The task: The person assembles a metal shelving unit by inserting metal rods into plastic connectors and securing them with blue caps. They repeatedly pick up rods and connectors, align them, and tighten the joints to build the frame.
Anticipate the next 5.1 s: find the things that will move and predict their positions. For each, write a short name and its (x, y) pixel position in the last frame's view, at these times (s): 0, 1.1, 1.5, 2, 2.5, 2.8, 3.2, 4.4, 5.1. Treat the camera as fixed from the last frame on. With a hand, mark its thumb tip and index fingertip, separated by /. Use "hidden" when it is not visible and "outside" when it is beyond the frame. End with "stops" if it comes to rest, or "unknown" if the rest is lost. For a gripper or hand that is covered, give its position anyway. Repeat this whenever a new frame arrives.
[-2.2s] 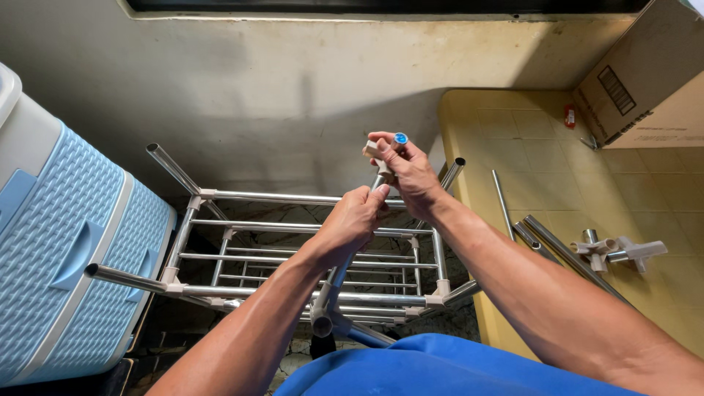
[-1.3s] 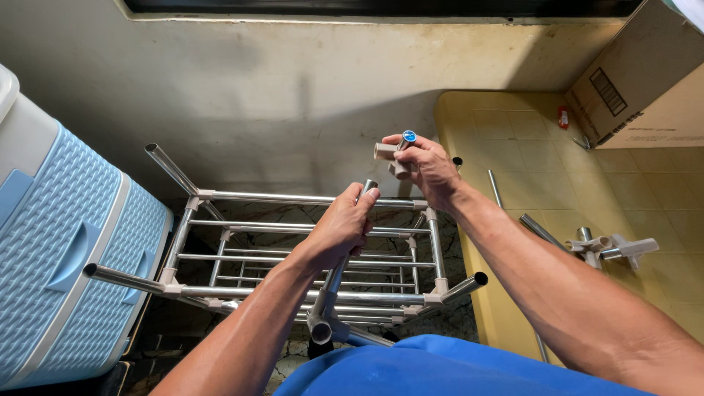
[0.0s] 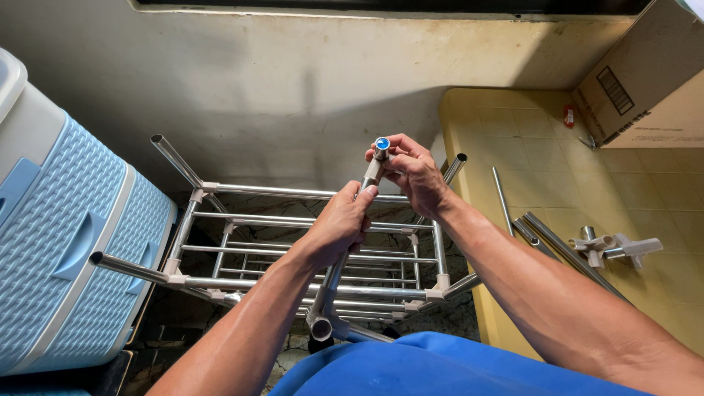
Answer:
L-shaped metal rod assembly with corner joint: (329, 288) (329, 283) (328, 286) (332, 285) (333, 287) (328, 291) (324, 289) (314, 294) (312, 294)
beige plastic connector with blue-capped metal stub: (377, 162) (367, 153) (369, 158) (374, 160) (366, 160) (363, 162) (355, 164) (334, 157) (339, 165)
left hand: (374, 186)/(372, 203) (362, 176)/(370, 199) (367, 181)/(371, 204) (370, 179)/(373, 205) (369, 189)/(371, 214) (362, 187)/(365, 213) (351, 186)/(356, 215) (336, 178)/(337, 211) (342, 182)/(339, 218)
right hand: (389, 158)/(379, 145) (356, 151)/(364, 143) (354, 155)/(364, 151) (362, 158)/(370, 151) (352, 158)/(362, 154) (355, 134)/(360, 156) (359, 138)/(348, 148) (338, 133)/(325, 143) (345, 142)/(334, 153)

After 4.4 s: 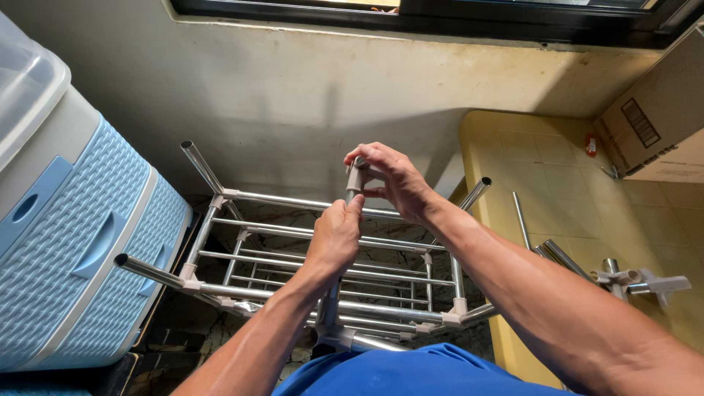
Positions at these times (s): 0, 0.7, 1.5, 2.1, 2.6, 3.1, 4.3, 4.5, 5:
L-shaped metal rod assembly with corner joint: (329, 308) (327, 308) (328, 312) (329, 313) (332, 278) (345, 286) (333, 281) (338, 286) (334, 279)
beige plastic connector with blue-capped metal stub: (359, 173) (362, 181) (364, 192) (365, 196) (390, 174) (419, 177) (393, 181) (392, 182) (386, 172)
left hand: (358, 193)/(356, 225) (363, 198)/(358, 233) (368, 204)/(356, 241) (369, 209)/(361, 240) (390, 184)/(388, 206) (423, 196)/(402, 223) (394, 196)/(388, 218) (394, 195)/(388, 216) (387, 191)/(386, 212)
right hand: (365, 150)/(349, 158) (370, 159)/(357, 169) (366, 169)/(357, 181) (364, 172)/(357, 190) (392, 148)/(387, 167) (417, 153)/(418, 182) (405, 154)/(388, 174) (406, 155)/(385, 171) (397, 162)/(378, 164)

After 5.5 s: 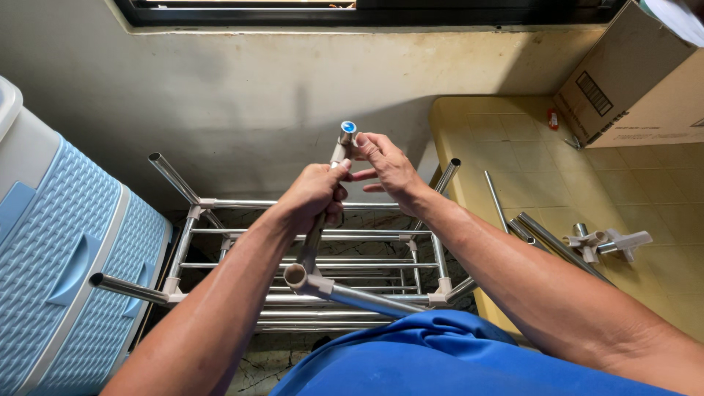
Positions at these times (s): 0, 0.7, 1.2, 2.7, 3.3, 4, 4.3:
L-shaped metal rod assembly with corner joint: (310, 247) (292, 212) (312, 189) (320, 184) (318, 187) (366, 122) (368, 123)
beige plastic connector with blue-capped metal stub: (344, 144) (295, 123) (317, 141) (318, 133) (316, 135) (268, 182) (268, 172)
left hand: (347, 160)/(352, 182) (299, 136)/(305, 153) (311, 155)/(317, 169) (313, 152)/(326, 167) (310, 157)/(324, 168) (325, 149)/(339, 163) (320, 150)/(335, 162)
right hand: (364, 138)/(356, 143) (341, 244)/(342, 247) (356, 198)/(349, 208) (359, 197)/(360, 215) (358, 201)/(365, 220) (427, 135)/(402, 165) (431, 138)/(410, 164)

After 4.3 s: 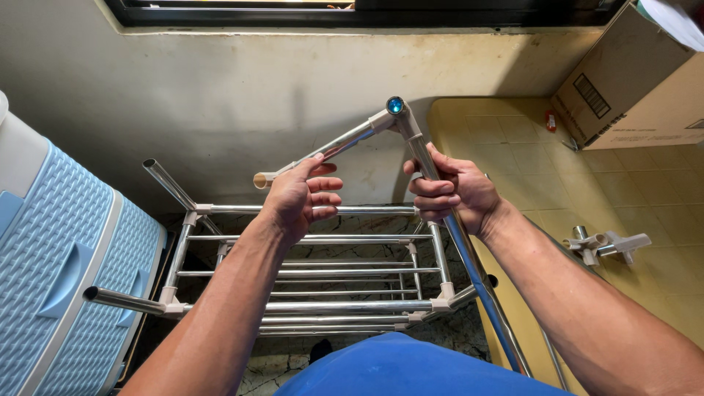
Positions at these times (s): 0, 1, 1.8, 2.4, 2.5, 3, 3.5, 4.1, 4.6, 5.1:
L-shaped metal rod assembly with corner joint: (368, 129) (319, 143) (332, 264) (333, 279) (331, 265) (326, 250) (328, 232) (276, 214) (277, 226) (308, 170)
beige plastic connector with blue-capped metal stub: (266, 179) (319, 106) (349, 144) (360, 151) (371, 140) (377, 121) (369, 105) (239, 63) (166, 84) (352, 119)
left hand: (320, 156)/(335, 168) (296, 111)/(327, 120) (349, 175)/(360, 195) (363, 179)/(367, 212) (366, 170)/(367, 201) (367, 151)/(370, 188) (360, 134)/(365, 169) (252, 107)/(277, 133) (232, 130)/(246, 154) (330, 169)/(306, 170)
right hand: (433, 144)/(412, 171) (354, 175)/(348, 203) (354, 125)/(359, 149) (372, 134)/(364, 138) (391, 119)/(368, 126) (411, 113)/(366, 115) (411, 100)/(368, 126) (375, 186)/(379, 181) (370, 174)/(371, 164) (405, 90)/(355, 126)

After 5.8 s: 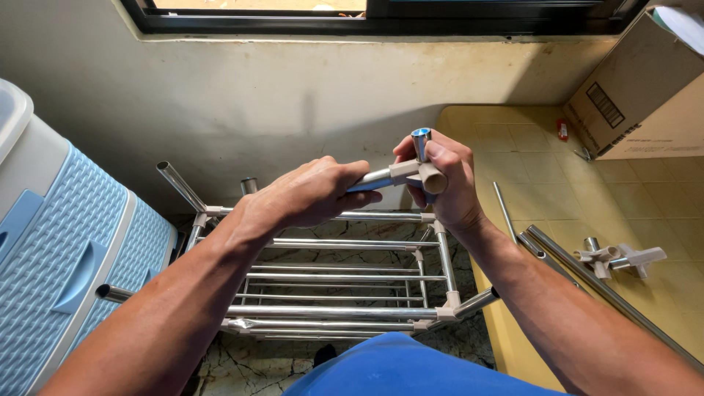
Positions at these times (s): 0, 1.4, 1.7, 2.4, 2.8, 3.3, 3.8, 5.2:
L-shaped metal rod assembly with corner joint: (357, 183) (321, 209) (321, 204) (268, 218) (264, 233) (253, 252) (261, 255) (265, 253)
beige plastic connector with blue-capped metal stub: (421, 167) (445, 204) (441, 202) (389, 237) (387, 253) (388, 263) (401, 271) (423, 271)
left hand: (377, 199)/(354, 190) (254, 168)/(273, 180) (240, 197)/(232, 209) (286, 195)/(297, 216) (280, 208)/(291, 228) (271, 223)/(278, 251) (282, 229)/(286, 253) (282, 224)/(290, 253)
right hand: (432, 143)/(398, 155) (420, 201)/(413, 198) (420, 199)/(412, 196) (367, 247)/(364, 236) (381, 260)/(364, 233) (387, 246)/(368, 245) (394, 295)/(394, 258) (425, 282)/(419, 259)

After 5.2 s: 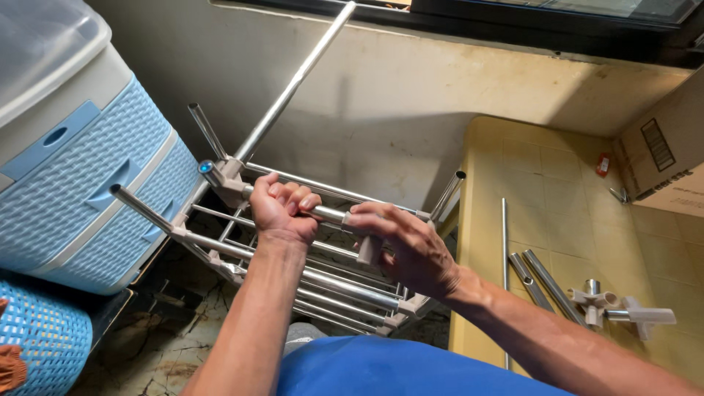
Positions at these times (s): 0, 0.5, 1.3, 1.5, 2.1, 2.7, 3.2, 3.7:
L-shaped metal rod assembly with corner joint: (252, 192) (245, 189) (246, 193) (247, 193) (249, 193) (235, 197) (247, 190) (248, 187)
beige plastic connector with blue-capped metal stub: (368, 233) (367, 226) (370, 222) (372, 213) (382, 223) (413, 200) (398, 210) (387, 221)
left hand: (274, 173)/(272, 199) (264, 166)/(268, 194) (268, 172)/(268, 201) (265, 168)/(267, 196) (266, 171)/(268, 198) (254, 173)/(258, 202) (268, 167)/(271, 195) (269, 163)/(272, 191)
right hand: (374, 249)/(360, 216) (377, 202)/(355, 229) (371, 239)/(360, 213) (372, 244)/(394, 181) (386, 231)/(387, 203) (395, 226)/(422, 170) (376, 232)/(399, 195) (361, 241)/(380, 211)

